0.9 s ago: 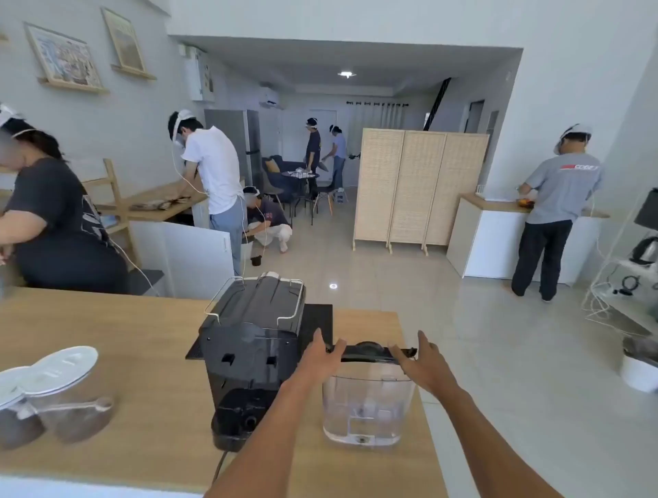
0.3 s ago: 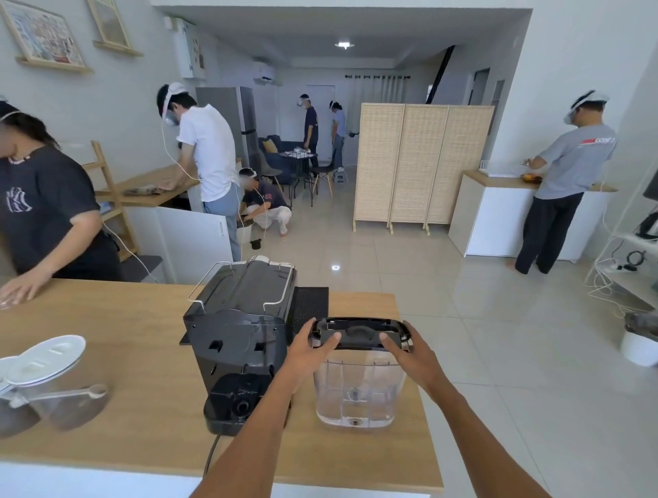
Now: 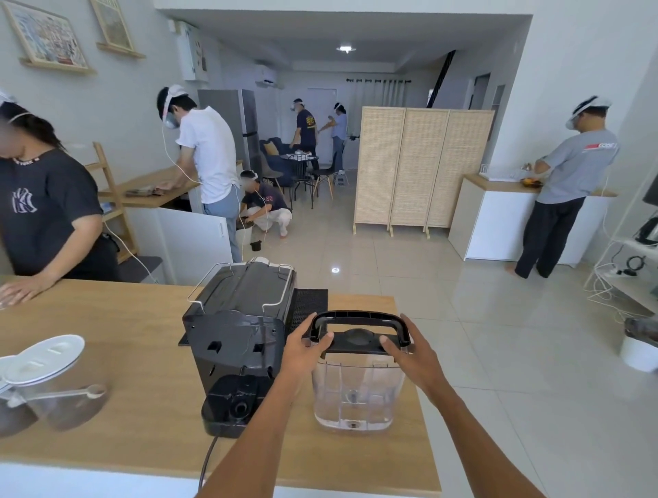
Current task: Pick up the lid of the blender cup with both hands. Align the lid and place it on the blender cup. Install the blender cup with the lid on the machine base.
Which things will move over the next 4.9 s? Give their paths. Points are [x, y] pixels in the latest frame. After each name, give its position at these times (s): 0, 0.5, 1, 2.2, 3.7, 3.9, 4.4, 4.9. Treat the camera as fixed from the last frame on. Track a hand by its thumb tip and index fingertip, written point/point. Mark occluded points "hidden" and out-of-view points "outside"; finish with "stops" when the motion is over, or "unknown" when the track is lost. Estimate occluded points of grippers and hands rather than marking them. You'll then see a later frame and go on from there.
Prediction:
clear plastic container: [357, 389] [357, 389] [356, 389] [357, 394] [213, 380] [201, 372] [202, 368] [206, 375]
black container lid: [359, 327] [359, 323] [359, 325] [361, 349] [222, 334] [209, 326] [215, 321] [218, 329]
left hand: [332, 337]/[315, 315] [334, 339]/[322, 316] [332, 326]/[325, 319] [357, 361]/[324, 313] [205, 343]/[160, 307] [189, 336]/[154, 307] [207, 333]/[172, 298] [202, 341]/[179, 306]
right hand: [381, 339]/[396, 316] [388, 314]/[405, 316] [388, 305]/[414, 306] [373, 365]/[404, 320] [231, 354]/[294, 304] [219, 341]/[278, 295] [218, 332]/[277, 295] [234, 345]/[273, 307]

